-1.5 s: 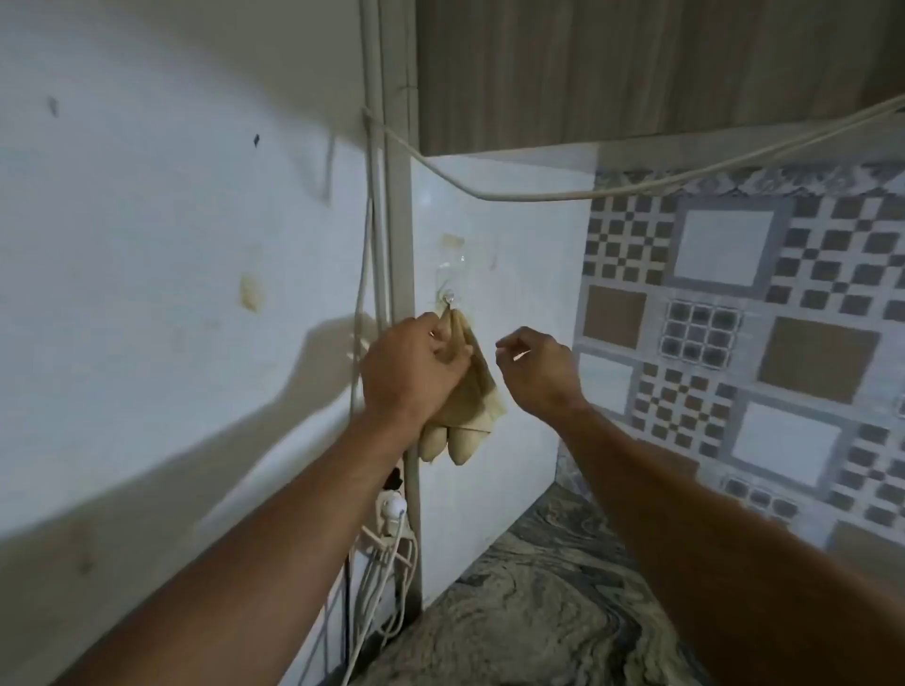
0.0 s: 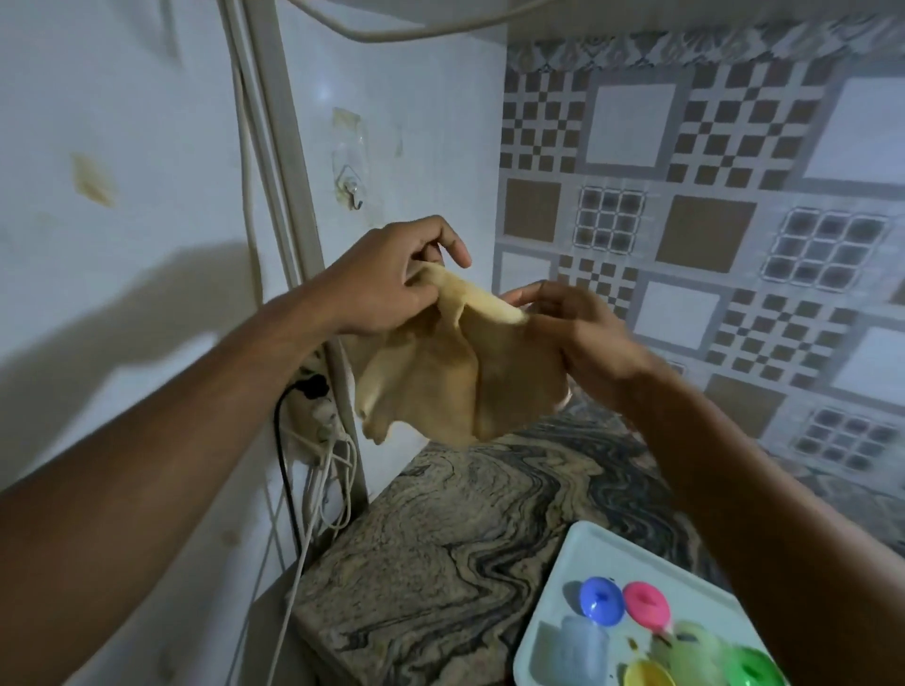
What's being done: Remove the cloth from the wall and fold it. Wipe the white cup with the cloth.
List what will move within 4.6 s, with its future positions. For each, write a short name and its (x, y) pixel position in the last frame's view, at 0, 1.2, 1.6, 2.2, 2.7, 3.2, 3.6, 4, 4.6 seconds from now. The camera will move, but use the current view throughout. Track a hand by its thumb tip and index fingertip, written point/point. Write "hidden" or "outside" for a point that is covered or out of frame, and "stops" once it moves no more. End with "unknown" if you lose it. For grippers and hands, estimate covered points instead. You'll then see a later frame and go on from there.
tan cloth: (452, 361) (694, 593) (738, 679) outside outside (712, 672) (772, 635) outside (827, 658)
translucent white cup: (581, 652) (581, 652) (581, 652) (587, 657) (631, 633) (657, 610) (670, 616) (669, 591) (687, 592)
left hand: (431, 289)/(463, 266) (711, 515)/(702, 506) (736, 569)/(704, 565) outside/(587, 612) (633, 683)/(622, 589) (680, 673)/(651, 571) (690, 673)/(632, 570) (693, 654)/(635, 542) (698, 660)/(637, 552)
right hand: (514, 320)/(501, 312) (730, 482)/(726, 445) (730, 606)/(716, 594) outside outside (685, 628)/(717, 649) (744, 590)/(772, 622) (758, 656)/(784, 662) (792, 604)/(815, 611)

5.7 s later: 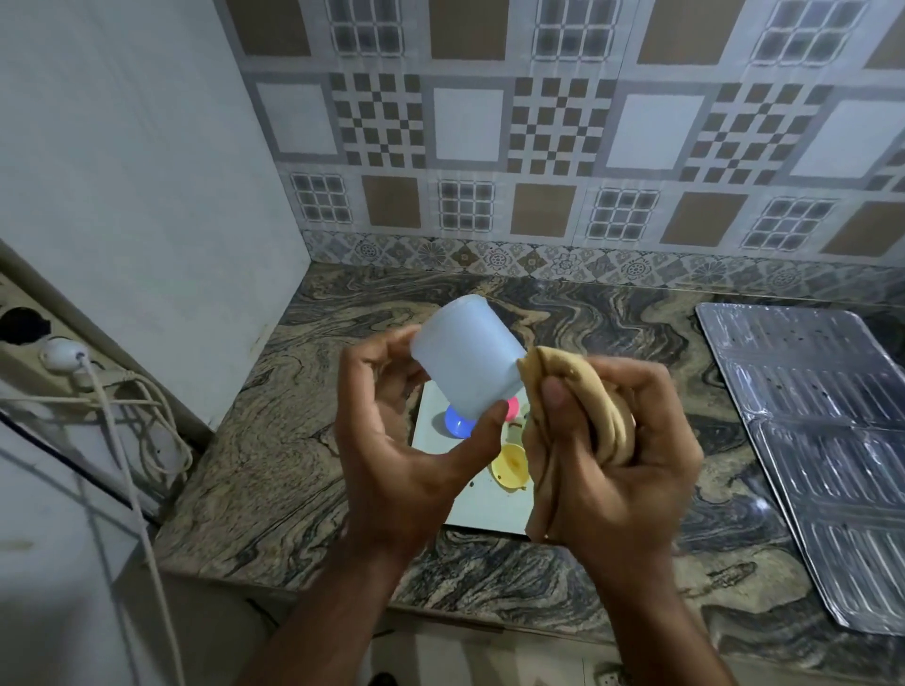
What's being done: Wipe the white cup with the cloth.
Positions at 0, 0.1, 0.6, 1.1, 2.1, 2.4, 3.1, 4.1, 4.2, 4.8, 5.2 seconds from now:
tan cloth: (577, 414) (575, 421) (581, 381) (576, 418) (593, 425) (589, 414) (598, 429) (613, 416) (620, 403) (593, 417) (560, 450)
translucent white cup: (470, 356) (478, 358) (487, 370) (469, 352) (483, 355) (502, 370) (497, 370) (513, 393) (522, 395) (497, 401) (478, 365)
left hand: (497, 407)/(420, 342) (507, 414)/(431, 341) (512, 416)/(446, 336) (495, 411)/(417, 326) (519, 411)/(446, 324) (520, 415)/(465, 338) (526, 418)/(456, 330) (520, 441)/(469, 353) (519, 441)/(473, 349) (533, 428)/(468, 356) (463, 360)/(489, 348)
right hand: (557, 391)/(579, 379) (552, 405)/(575, 390) (542, 353)/(562, 353) (548, 399)/(572, 383) (560, 408)/(593, 377) (552, 387)/(581, 379) (569, 409)/(598, 384) (584, 383)/(596, 375) (597, 364)/(601, 360) (562, 386)/(571, 381) (556, 375)/(551, 384)

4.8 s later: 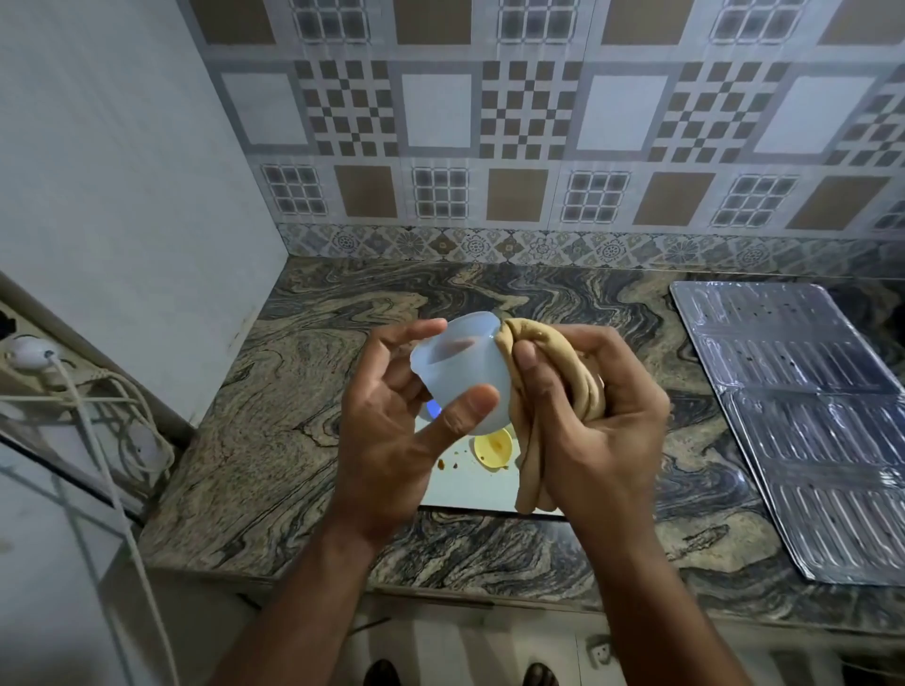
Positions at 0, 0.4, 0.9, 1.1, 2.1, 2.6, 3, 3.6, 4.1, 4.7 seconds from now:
tan cloth: (554, 382) (527, 417) (489, 447) (506, 428) (498, 434) (559, 387) (538, 423) (508, 438) (515, 403) (492, 436)
translucent white cup: (462, 372) (444, 344) (425, 330) (409, 330) (461, 352) (478, 369) (478, 401) (467, 360) (459, 378) (323, 490)
left hand: (495, 393)/(435, 332) (425, 332)/(459, 326) (403, 343)/(432, 330) (391, 345)/(420, 326) (452, 359)/(424, 329) (460, 385)/(432, 321) (444, 383)/(461, 353) (441, 363)/(481, 344) (463, 396)/(404, 346) (374, 490)/(344, 450)
right hand: (524, 354)/(533, 350) (520, 345)/(517, 356) (483, 380)/(477, 391) (506, 368)/(501, 381) (470, 413)/(481, 402) (526, 358)/(540, 352) (524, 341)/(503, 345) (507, 363)/(485, 365) (497, 362)/(506, 372) (478, 390)/(483, 398)

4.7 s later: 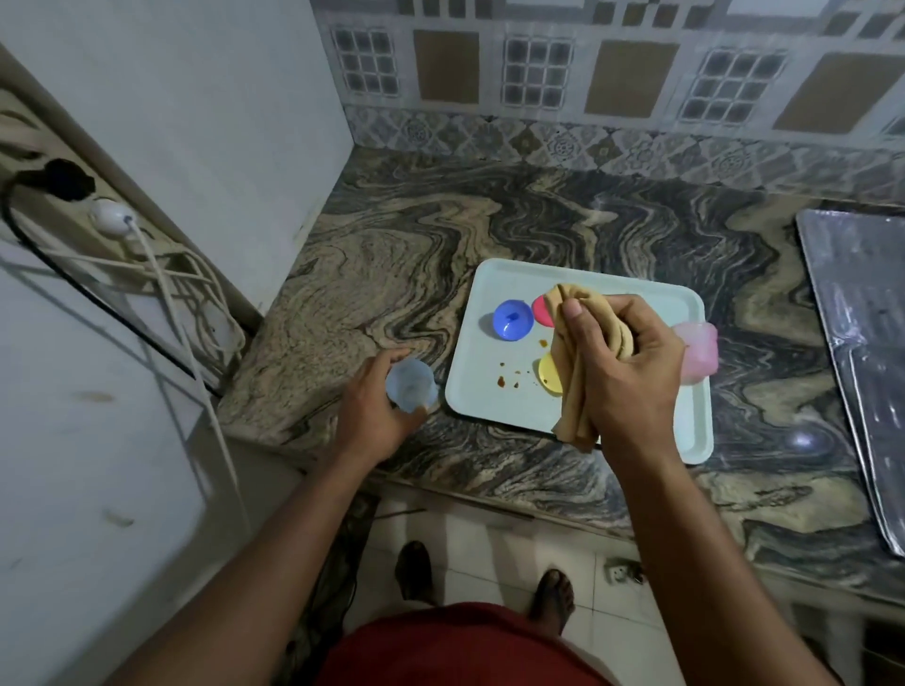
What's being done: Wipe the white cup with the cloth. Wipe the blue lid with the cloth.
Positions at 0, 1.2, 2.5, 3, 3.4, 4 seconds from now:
tan cloth: (580, 356) (682, 420) (662, 306) (684, 338) (645, 344) (694, 357)
translucent white cup: (410, 385) (463, 369) stops
blue lid: (512, 320) (530, 306) (660, 312) (640, 293) (636, 289) (629, 285)
left hand: (435, 397)/(407, 355) (505, 329)/(506, 326) (581, 351)/(571, 346) (547, 333)/(561, 319) (555, 328)/(566, 316) (546, 316)/(550, 306)
right hand: (571, 304)/(576, 314) (686, 372)/(689, 378) (632, 281)/(646, 287) (692, 277)/(692, 291) (646, 295)/(649, 289) (688, 299)/(701, 305)

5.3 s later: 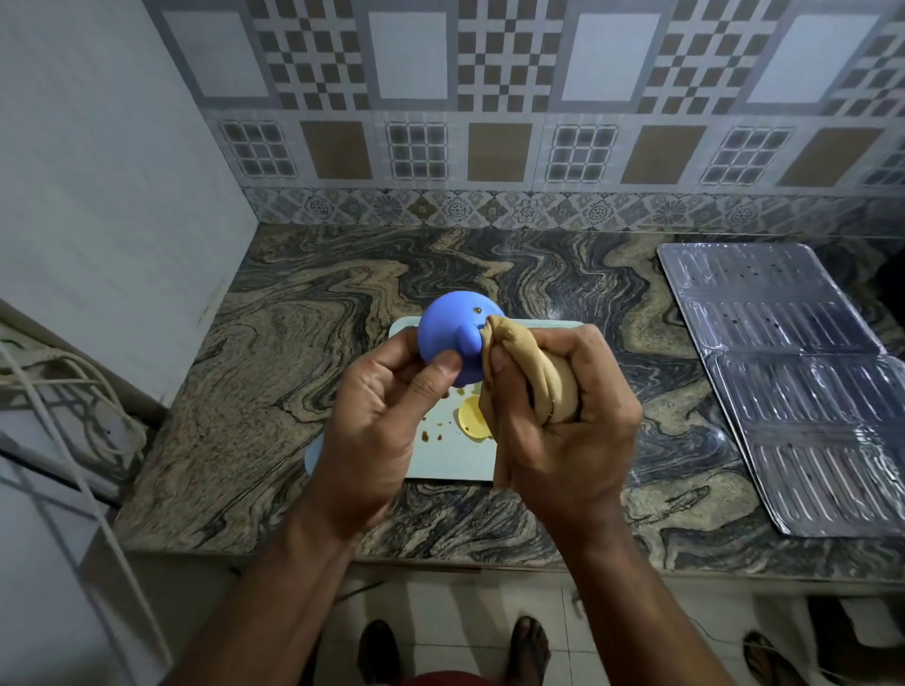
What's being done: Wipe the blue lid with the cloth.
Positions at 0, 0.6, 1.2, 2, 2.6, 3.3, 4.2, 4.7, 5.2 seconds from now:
tan cloth: (529, 379) (553, 334) (518, 374) (543, 377) (507, 372) (533, 381) (509, 406) (495, 406) (479, 418)
blue lid: (460, 337) (456, 379) (447, 368) (441, 350) (444, 376) (458, 371) (441, 355) (432, 368) (317, 398)
left hand: (451, 361)/(475, 340) (443, 385)/(468, 373) (439, 366)/(459, 352) (442, 369)/(435, 349) (457, 386)/(449, 381) (454, 376)/(467, 361) (427, 361)/(433, 331) (413, 363)/(418, 356) (300, 396)/(296, 396)
right hand: (502, 347)/(518, 346) (529, 288)/(539, 290) (490, 349)/(498, 341) (519, 344)/(537, 342) (474, 351)/(497, 346) (500, 365)/(515, 353) (497, 346)/(503, 344) (487, 353)/(491, 352) (469, 363)/(478, 364)

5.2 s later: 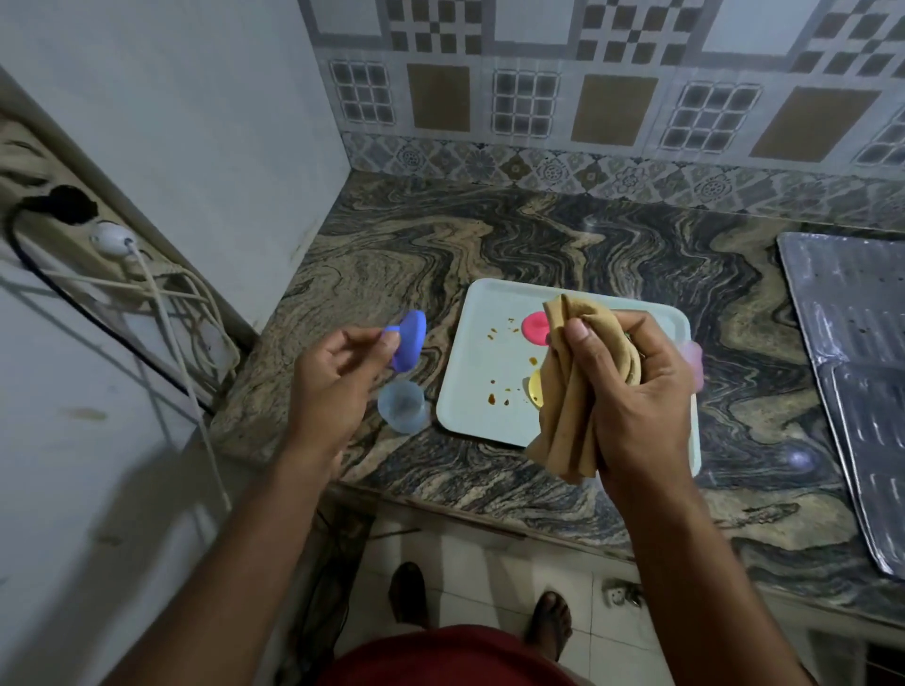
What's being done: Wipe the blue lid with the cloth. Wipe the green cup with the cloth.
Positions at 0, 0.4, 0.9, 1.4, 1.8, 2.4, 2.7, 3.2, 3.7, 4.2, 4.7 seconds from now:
tan cloth: (574, 385) (555, 402) (545, 407) (592, 416) (666, 429) (738, 478) (756, 458) (689, 356) (725, 351) (709, 349) (719, 366)
blue lid: (409, 341) (397, 397) (400, 399) (397, 417) (405, 414) stops
translucent green cup: (583, 341) (583, 341) (583, 341) (583, 341) (583, 341) (608, 345) (654, 319) (685, 324) (679, 284) (697, 257) (714, 260)
left hand: (391, 337)/(387, 337) (395, 395)/(384, 394) (402, 396)/(391, 397) (403, 418)/(388, 414) (495, 386)/(487, 362) (592, 373)/(595, 322) (620, 363)/(624, 294) (667, 371)/(646, 278) (643, 351)/(584, 259) (663, 327)/(577, 250) (668, 341)/(594, 247)
right hand: (575, 325)/(578, 329) (551, 351)/(558, 349) (532, 358)/(539, 356) (589, 365)/(593, 364) (672, 376)/(675, 382) (757, 431)/(749, 433) (756, 401)/(774, 402) (654, 329)/(684, 331) (715, 306)/(729, 312) (678, 308)/(702, 310) (682, 324)/(721, 327)

